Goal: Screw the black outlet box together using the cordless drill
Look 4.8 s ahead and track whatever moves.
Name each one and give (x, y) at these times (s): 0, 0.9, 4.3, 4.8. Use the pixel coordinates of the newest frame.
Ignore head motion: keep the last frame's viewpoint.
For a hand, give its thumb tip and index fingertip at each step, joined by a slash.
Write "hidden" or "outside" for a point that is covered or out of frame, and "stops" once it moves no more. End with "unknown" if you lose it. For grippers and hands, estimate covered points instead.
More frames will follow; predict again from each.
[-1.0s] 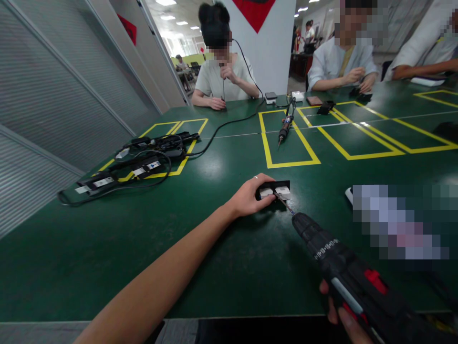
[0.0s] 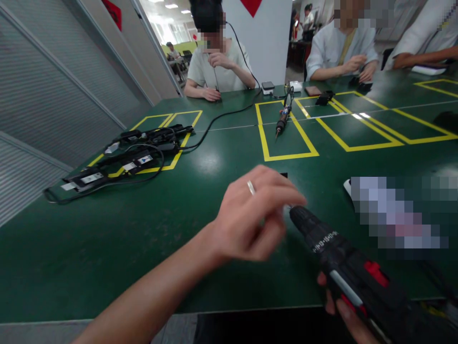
left hand: (279, 218)/(301, 213) (273, 191)/(279, 186) (274, 192)/(277, 175) (274, 192)/(277, 175)

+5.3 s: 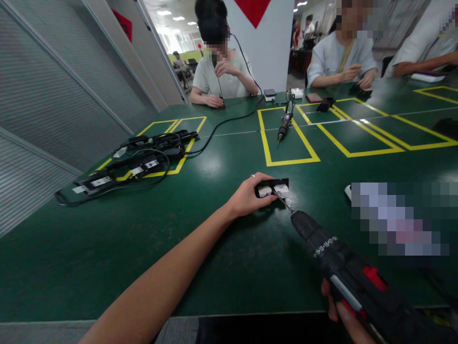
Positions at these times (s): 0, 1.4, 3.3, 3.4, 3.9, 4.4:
right hand: (326, 300)/(321, 292) (330, 291)/(321, 286) unknown

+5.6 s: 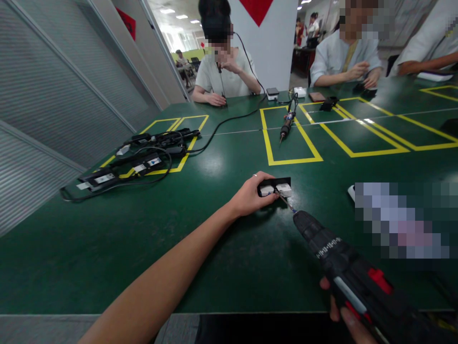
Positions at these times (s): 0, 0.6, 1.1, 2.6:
right hand: (336, 298)/(325, 288) (338, 292)/(324, 286) (341, 283)/(324, 285) (337, 295)/(326, 291)

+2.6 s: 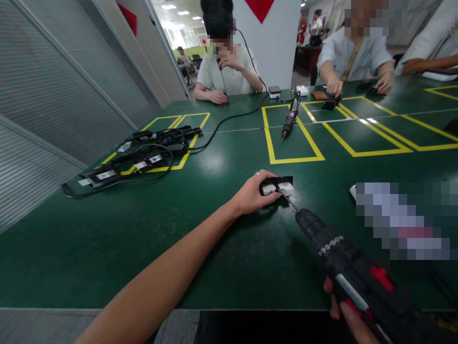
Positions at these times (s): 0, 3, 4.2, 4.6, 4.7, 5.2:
left hand: (279, 195)/(278, 181) (275, 185)/(278, 174) (274, 189)/(277, 176) stops

